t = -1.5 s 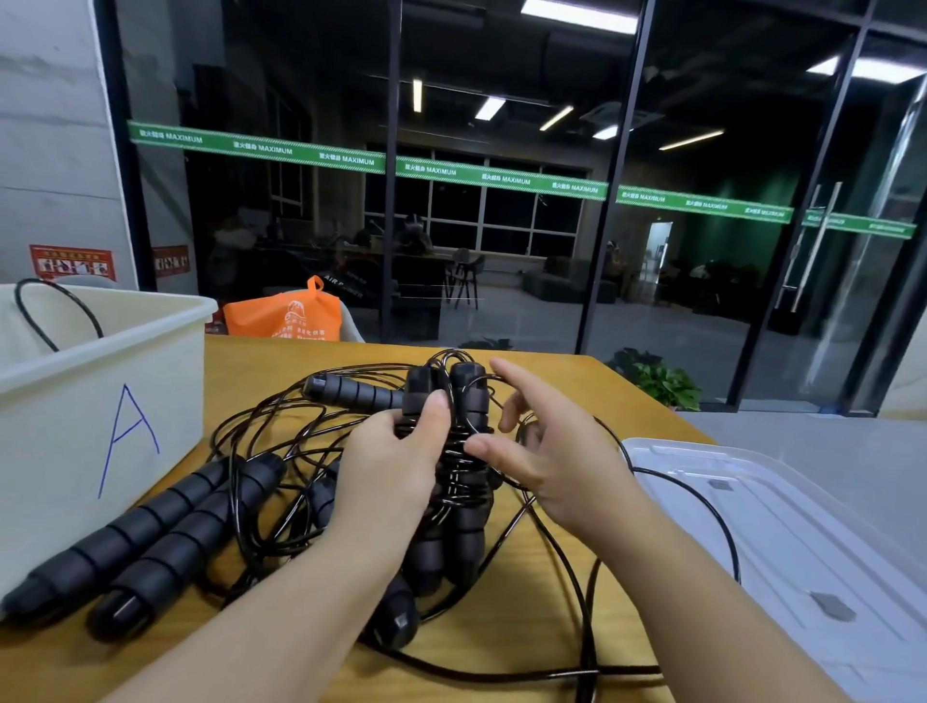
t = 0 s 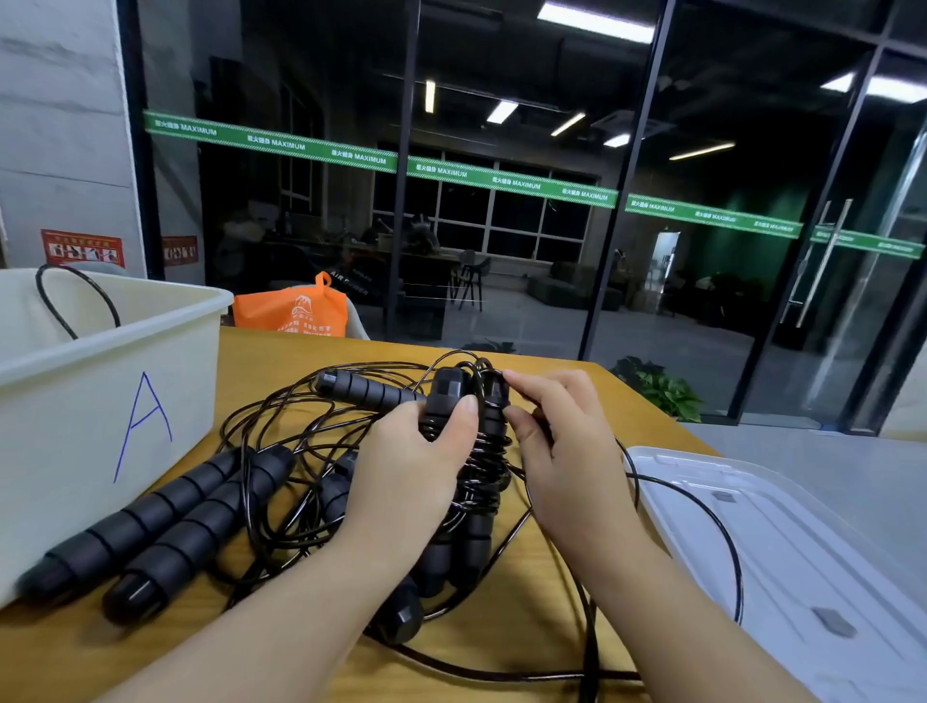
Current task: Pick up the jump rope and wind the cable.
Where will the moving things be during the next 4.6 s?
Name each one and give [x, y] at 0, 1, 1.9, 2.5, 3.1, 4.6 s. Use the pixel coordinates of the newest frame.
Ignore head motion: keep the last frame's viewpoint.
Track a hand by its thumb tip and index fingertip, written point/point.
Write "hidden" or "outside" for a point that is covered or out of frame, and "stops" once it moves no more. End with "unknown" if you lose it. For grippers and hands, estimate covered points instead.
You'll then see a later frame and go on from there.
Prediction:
left hand: [465, 389]/[465, 434] [493, 404]/[486, 429] [473, 383]/[490, 425] [453, 388]/[480, 434] [470, 403]/[479, 431] [451, 389]/[461, 435]
right hand: [515, 405]/[505, 365] [496, 402]/[492, 390] [476, 411]/[478, 402] [500, 404]/[495, 344] [513, 405]/[499, 364] [501, 407]/[489, 391]

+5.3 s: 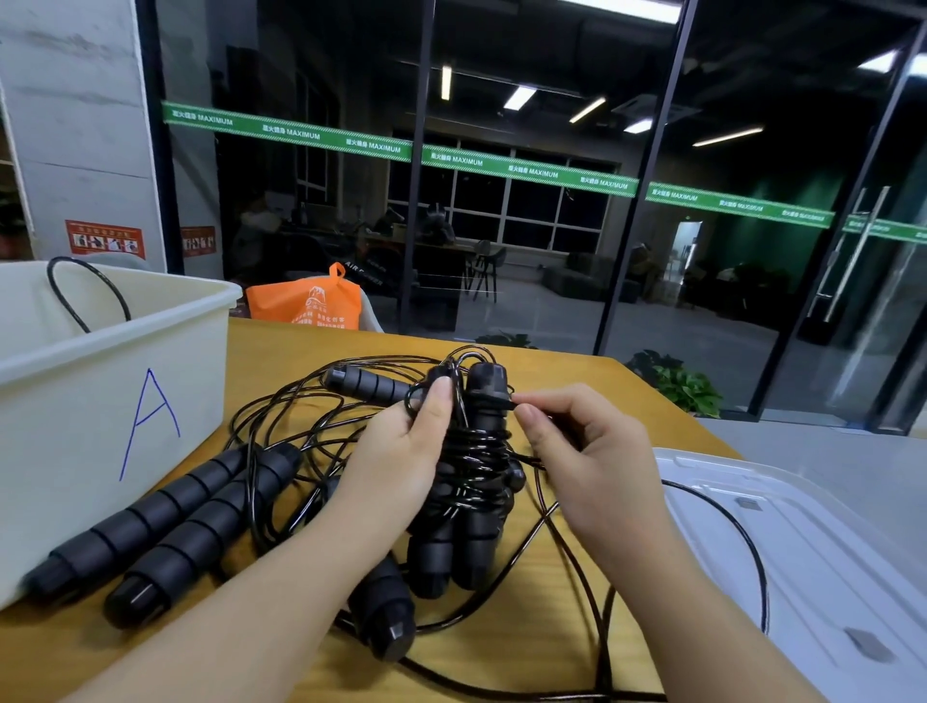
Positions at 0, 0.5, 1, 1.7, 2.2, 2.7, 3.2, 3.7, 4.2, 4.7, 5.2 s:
black jump rope wound into a bundle: [469, 475] [481, 482] [462, 440] [465, 442] [479, 462] [475, 441] [489, 441] [544, 431] [558, 434] [549, 426] [524, 427]
left hand: [437, 370]/[455, 430] [469, 384]/[496, 417] [423, 345]/[455, 391] [411, 351]/[447, 394] [456, 346]/[466, 433] [426, 355]/[464, 417] [436, 367]/[462, 334] [480, 355]/[528, 374] [464, 397]/[482, 393] [494, 432]/[484, 380] [469, 395]/[463, 377]
right hand: [513, 409]/[505, 401] [504, 405]/[487, 388] [465, 416]/[448, 403] [502, 415]/[462, 427] [520, 417]/[487, 421] [436, 451]/[484, 352] [480, 425]/[497, 363] [533, 402]/[544, 371] [540, 404]/[580, 370] [528, 411]/[572, 343] [497, 428]/[548, 341]

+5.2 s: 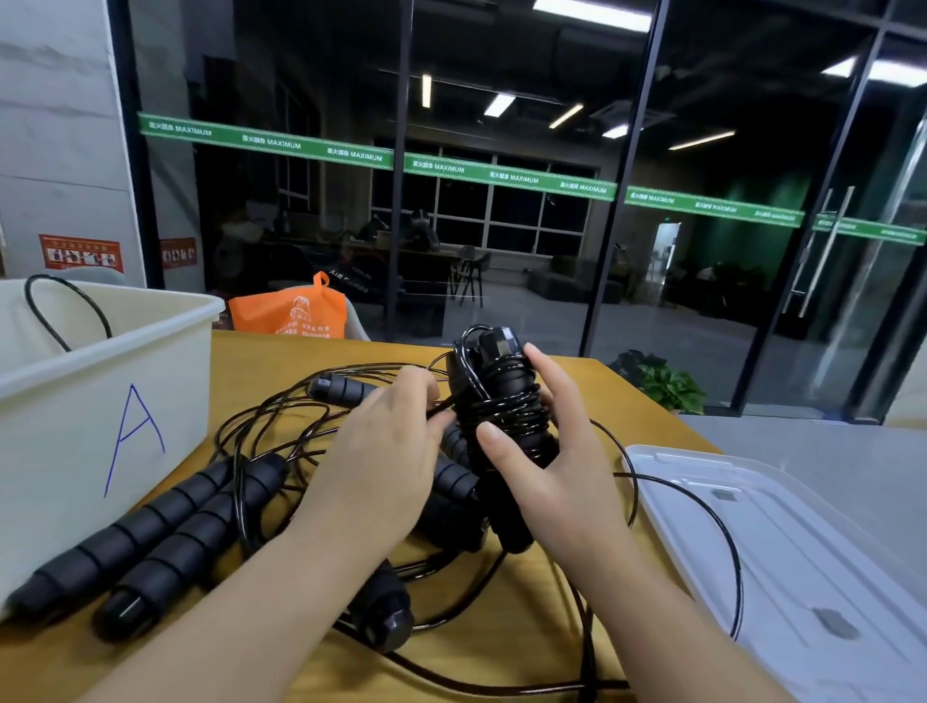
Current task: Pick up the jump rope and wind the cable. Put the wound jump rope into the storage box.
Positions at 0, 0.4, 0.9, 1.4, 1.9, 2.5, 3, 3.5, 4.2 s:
black jump rope wound into a bundle: [504, 429] [506, 428] [500, 429] [486, 437] [475, 431] [499, 414] [506, 408] [461, 348] [352, 408]
white plastic storage box marked A: [93, 415] [93, 415] [93, 415] [93, 415] [93, 415] [93, 415] outside outside outside
left hand: [451, 400]/[445, 382] [464, 389]/[453, 425] [439, 373]/[402, 439] [414, 390]/[428, 374] [406, 368]/[416, 345] [241, 357]/[244, 337] [239, 324]/[249, 330] [376, 371]/[390, 294] [361, 305]/[395, 317]
right hand: [478, 431]/[523, 345] [472, 427]/[518, 370] [471, 424]/[516, 371] [479, 433]/[514, 368] [484, 450]/[442, 432] [492, 434]/[452, 424] [515, 441]/[448, 419] [462, 411]/[438, 389] [388, 449]/[352, 395]

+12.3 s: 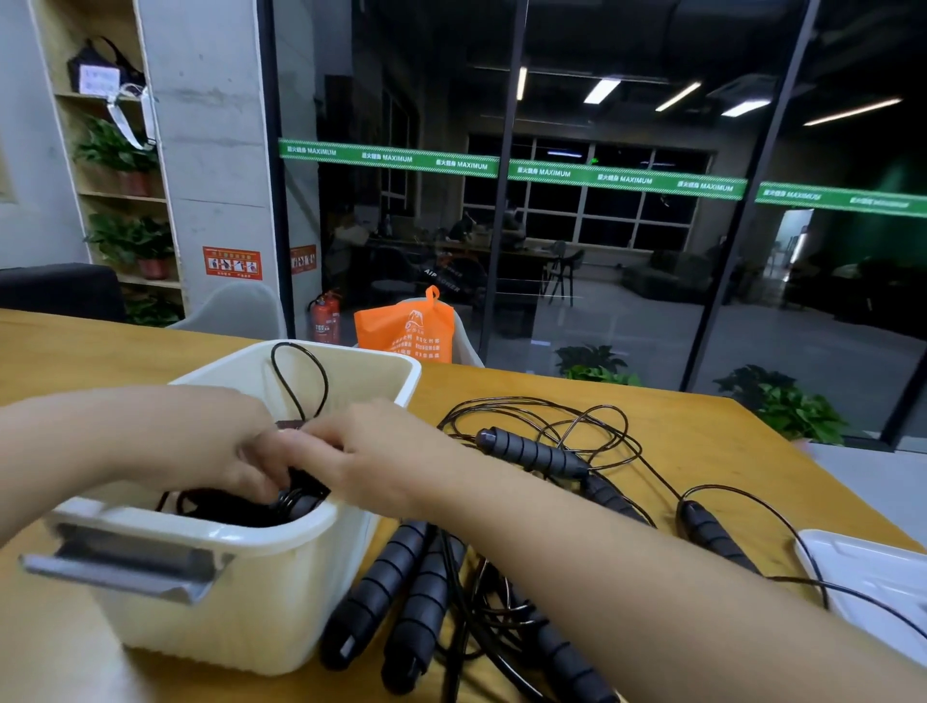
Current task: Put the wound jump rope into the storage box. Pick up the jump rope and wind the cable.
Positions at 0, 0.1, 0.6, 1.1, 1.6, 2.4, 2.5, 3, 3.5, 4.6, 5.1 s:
white plastic storage box marked A: [243, 500] [243, 500] [227, 498] [268, 503] stops
loose black jump rope with foam handles: [616, 507] [616, 507] [616, 507] [616, 507] [616, 507] [622, 529] [620, 527] [611, 543] [651, 499] [681, 357] [665, 339]
left hand: [263, 523]/[236, 499] [328, 469]/[302, 479] [397, 412]/[414, 405] [481, 500]/[467, 469] [437, 489]/[477, 472] [424, 507]/[468, 515] [450, 507]/[489, 511] [547, 434]/[543, 422] [589, 353]/[568, 386] [741, 36]/[716, 80] [603, 321]/[602, 239]
right hand: [278, 434]/[316, 492] [335, 457]/[316, 477] [513, 552]/[481, 532] [576, 560]/[589, 568] [565, 575]/[553, 555] [694, 475]/[667, 487] [680, 483]/[662, 481] [646, 478]/[642, 475] [652, 589]/[660, 591] [618, 297]/[636, 231] [649, 234]/[611, 304]

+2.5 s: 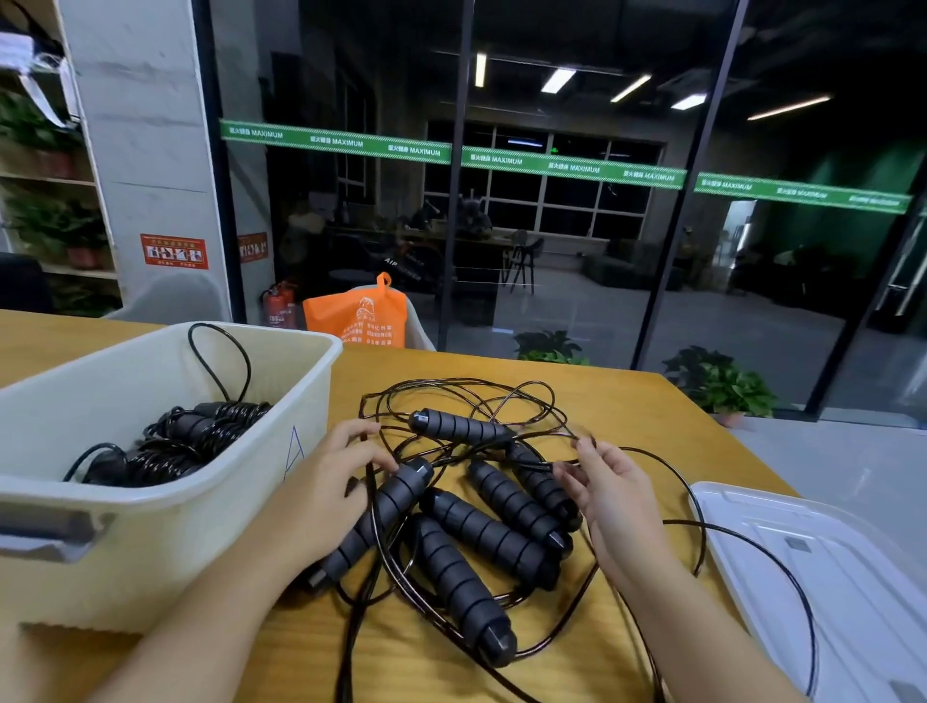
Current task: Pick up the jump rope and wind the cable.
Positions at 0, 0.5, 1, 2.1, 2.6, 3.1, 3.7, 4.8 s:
loose black jump rope with foam handles: [536, 490] [523, 504] [553, 459] [573, 326] [565, 311] [634, 312] [574, 330] [565, 238]
left hand: [365, 476]/[399, 476] [449, 401]/[444, 390] [481, 323]/[462, 354] [548, 24]/[545, 65] [490, 292]/[492, 216] [454, 337]/[455, 356] [538, 139]/[562, 150] [566, 395]/[541, 369]
right hand: [578, 443]/[562, 442] [537, 437]/[537, 435] [517, 527]/[532, 531] [498, 268]/[522, 208] [524, 209]/[495, 276] [622, 165]/[620, 196] [561, 309]/[549, 280] [636, 23]/[620, 78]

